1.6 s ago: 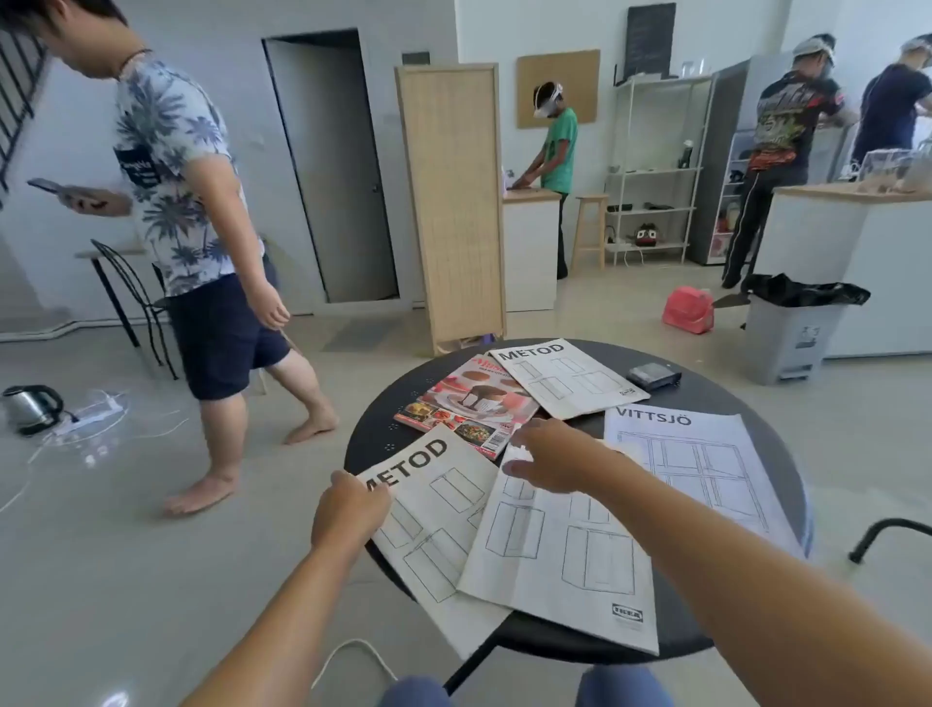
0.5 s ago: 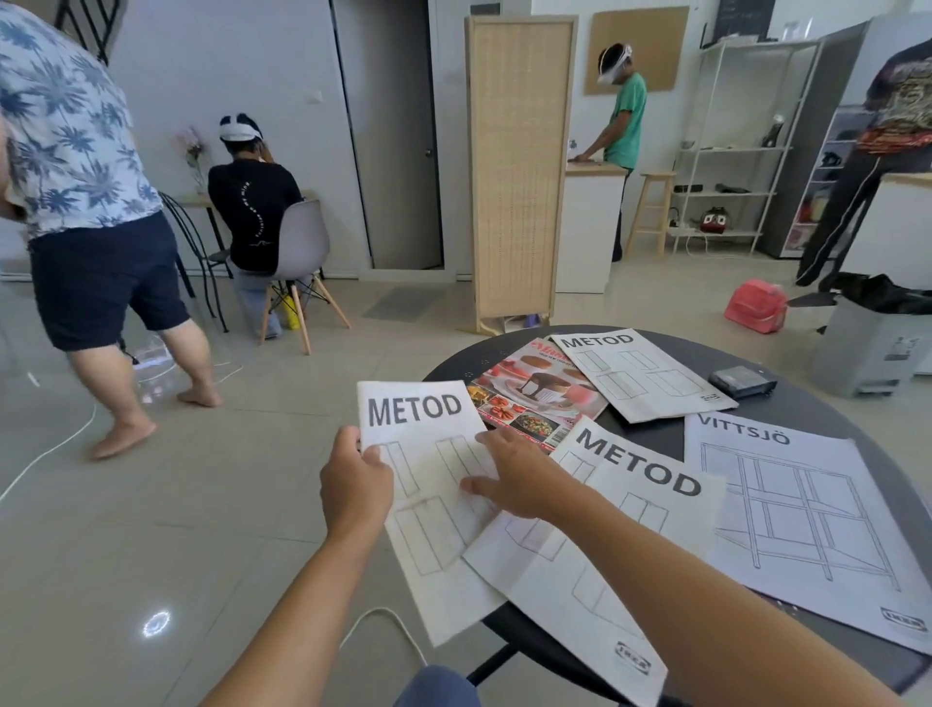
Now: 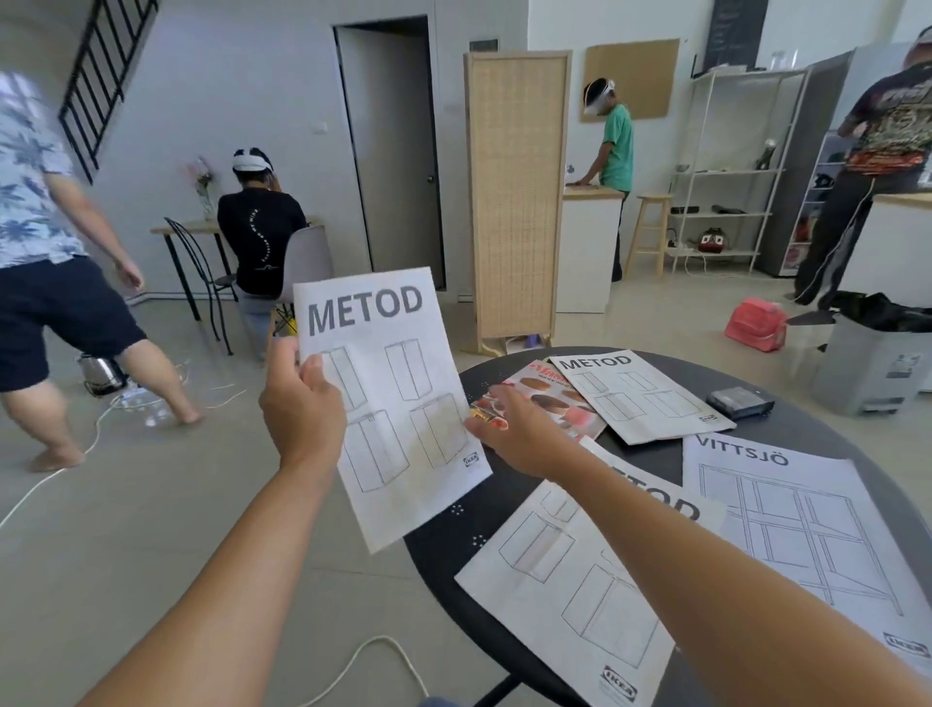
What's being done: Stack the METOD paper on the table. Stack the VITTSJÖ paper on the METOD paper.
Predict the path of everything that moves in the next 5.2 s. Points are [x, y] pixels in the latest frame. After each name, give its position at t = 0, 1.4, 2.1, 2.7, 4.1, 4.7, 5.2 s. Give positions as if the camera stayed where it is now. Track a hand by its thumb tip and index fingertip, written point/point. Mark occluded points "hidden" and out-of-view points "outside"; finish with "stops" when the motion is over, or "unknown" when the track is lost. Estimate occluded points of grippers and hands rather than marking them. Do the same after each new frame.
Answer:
white METOD manual: [393, 401] [619, 556] [574, 513] [547, 499] [592, 508] stops
white METOD manual: [582, 571] [582, 571] [455, 586] [449, 585] hidden hidden hidden
white VITTSJÖ manual: [794, 532] [794, 532] [794, 532] [794, 532] [794, 532] [795, 534] [738, 510]
left hand: [305, 362]/[312, 359] [545, 488]/[541, 498] [490, 482]/[496, 470] [458, 486]/[464, 489] [619, 476]/[615, 471] [696, 504]/[697, 505] [620, 486]/[639, 482]
right hand: [463, 417]/[487, 385] [670, 530]/[688, 519] [610, 477]/[619, 454] [597, 472]/[590, 448] [743, 499]/[746, 477] [739, 530]/[747, 498] [744, 479]/[782, 459]

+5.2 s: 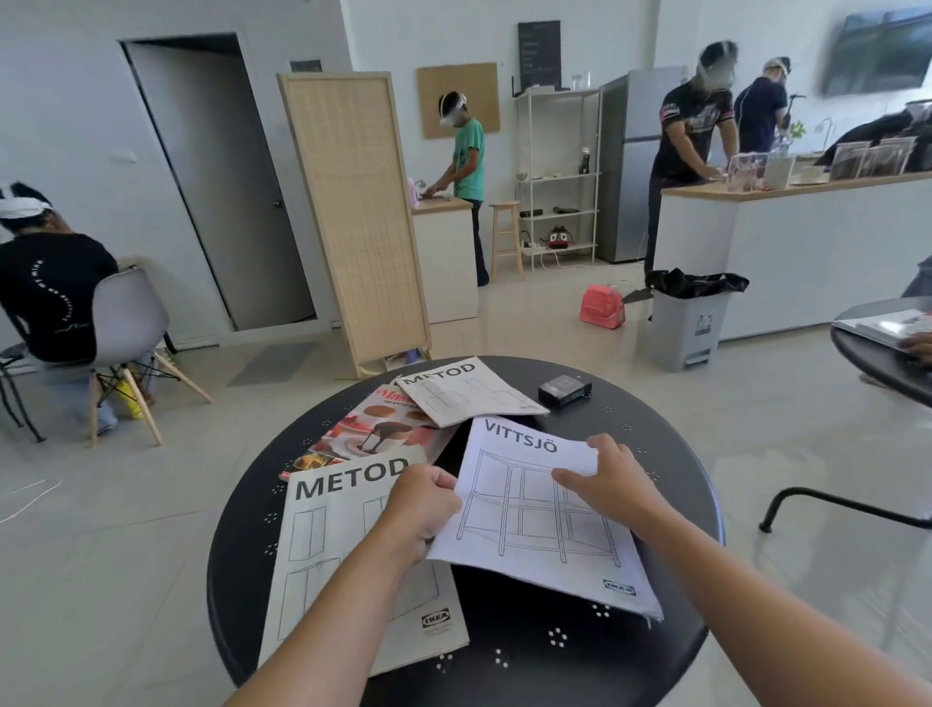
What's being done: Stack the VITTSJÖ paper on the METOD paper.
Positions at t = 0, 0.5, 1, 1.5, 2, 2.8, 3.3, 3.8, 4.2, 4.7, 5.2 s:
white VITTSJÖ manual: [539, 507] [503, 521] [476, 432] [469, 398] [461, 406] [449, 381] [403, 448] [388, 538] [389, 555] [389, 565] [396, 589]
left hand: [447, 507]/[463, 498] [414, 507]/[422, 496] [399, 457]/[408, 445] [407, 417]/[413, 415] [406, 413]/[414, 412] [394, 393]/[411, 390] [322, 459]/[329, 456] [277, 547]/[270, 550] [273, 554]/[275, 553] [270, 533]/[256, 541] [294, 457]/[287, 461]
right hand: [554, 469]/[588, 439] [550, 447]/[594, 436] [534, 426]/[530, 423] [513, 378]/[508, 376] [491, 392]/[502, 383] [472, 372]/[493, 369] [436, 398]/[436, 397] [411, 482]/[413, 475] [418, 514]/[431, 488] [418, 481]/[440, 468] [440, 431]/[439, 422]

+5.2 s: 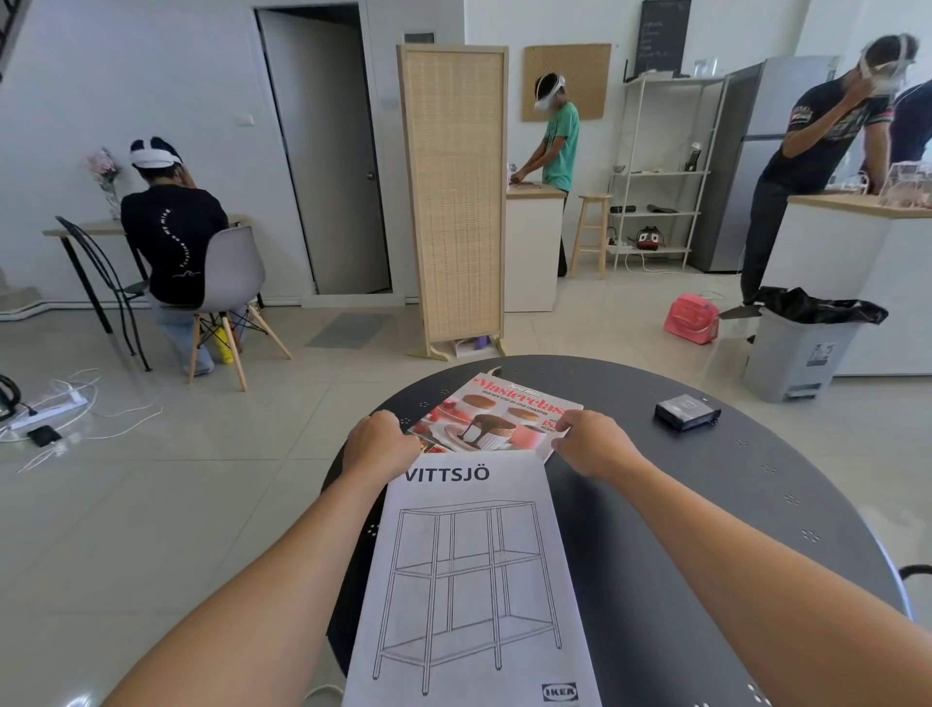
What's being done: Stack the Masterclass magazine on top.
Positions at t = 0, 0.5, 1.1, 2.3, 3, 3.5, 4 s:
Masterclass magazine: [491, 423] [493, 421] [492, 415] [481, 348] [494, 533] [484, 586] [487, 582]
left hand: [406, 439]/[400, 442] [446, 429]/[420, 418] [432, 408]/[428, 408] [406, 345]/[409, 344] [403, 530]/[404, 526] [398, 567]/[389, 566] [429, 514]/[424, 524]
right hand: [560, 439]/[556, 428] [538, 446]/[527, 426] [536, 437]/[536, 416] [541, 353]/[542, 370] [569, 498]/[562, 494] [558, 540]/[561, 536] [544, 564]/[546, 513]

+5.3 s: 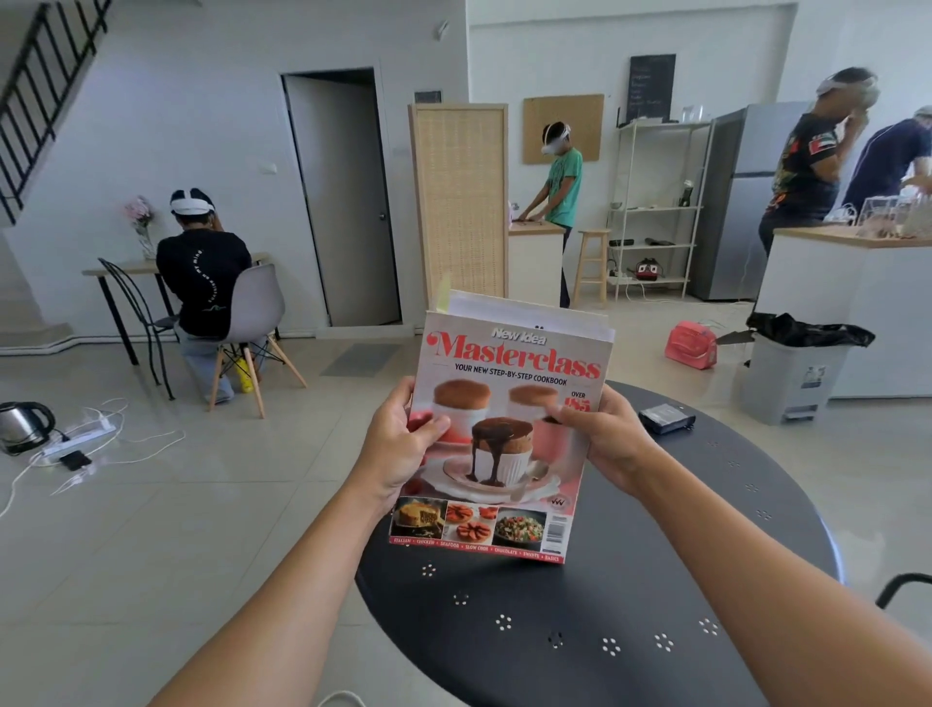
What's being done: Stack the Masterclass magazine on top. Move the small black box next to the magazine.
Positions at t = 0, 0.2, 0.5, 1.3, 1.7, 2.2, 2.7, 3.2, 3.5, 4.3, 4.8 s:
Masterclass magazine: [499, 437] [503, 428] [509, 435] [511, 430] [511, 432] [509, 443] [500, 457] [489, 446] [488, 449] [478, 453] [478, 453]
left hand: [448, 419]/[445, 383] [448, 412]/[443, 376] [452, 423]/[450, 388] [452, 381]/[440, 359] [446, 427]/[447, 411] [446, 433]/[449, 433] [447, 444]/[448, 445] [443, 435]/[438, 435] [440, 435]/[428, 430] [529, 421]/[524, 419] [535, 428]/[528, 419]
right hand: [547, 416]/[545, 390] [548, 396]/[549, 371] [550, 401]/[557, 375] [546, 379]/[553, 357] [569, 435]/[564, 415] [558, 432]/[550, 426] [540, 444]/[539, 441] [527, 432]/[527, 430] [525, 435]/[537, 404] [581, 410]/[592, 396] [648, 419]/[682, 401]

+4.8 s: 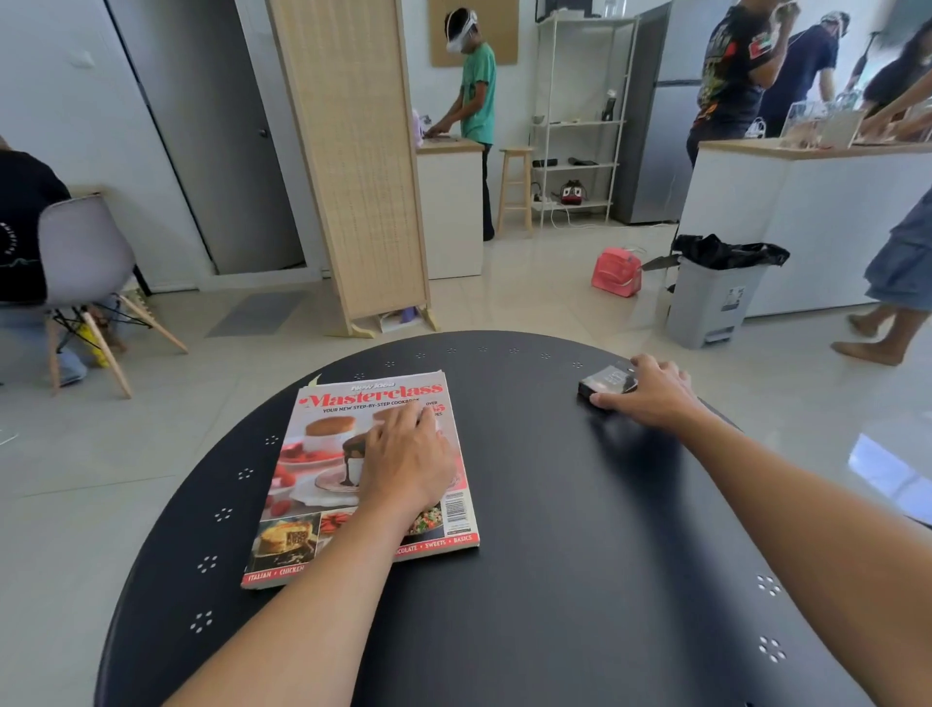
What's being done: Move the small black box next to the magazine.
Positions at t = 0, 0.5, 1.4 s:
small black box: [607, 385] [523, 407] [499, 440]
right hand: [593, 397]/[633, 365] [529, 443]/[527, 369] [512, 471]/[494, 399]

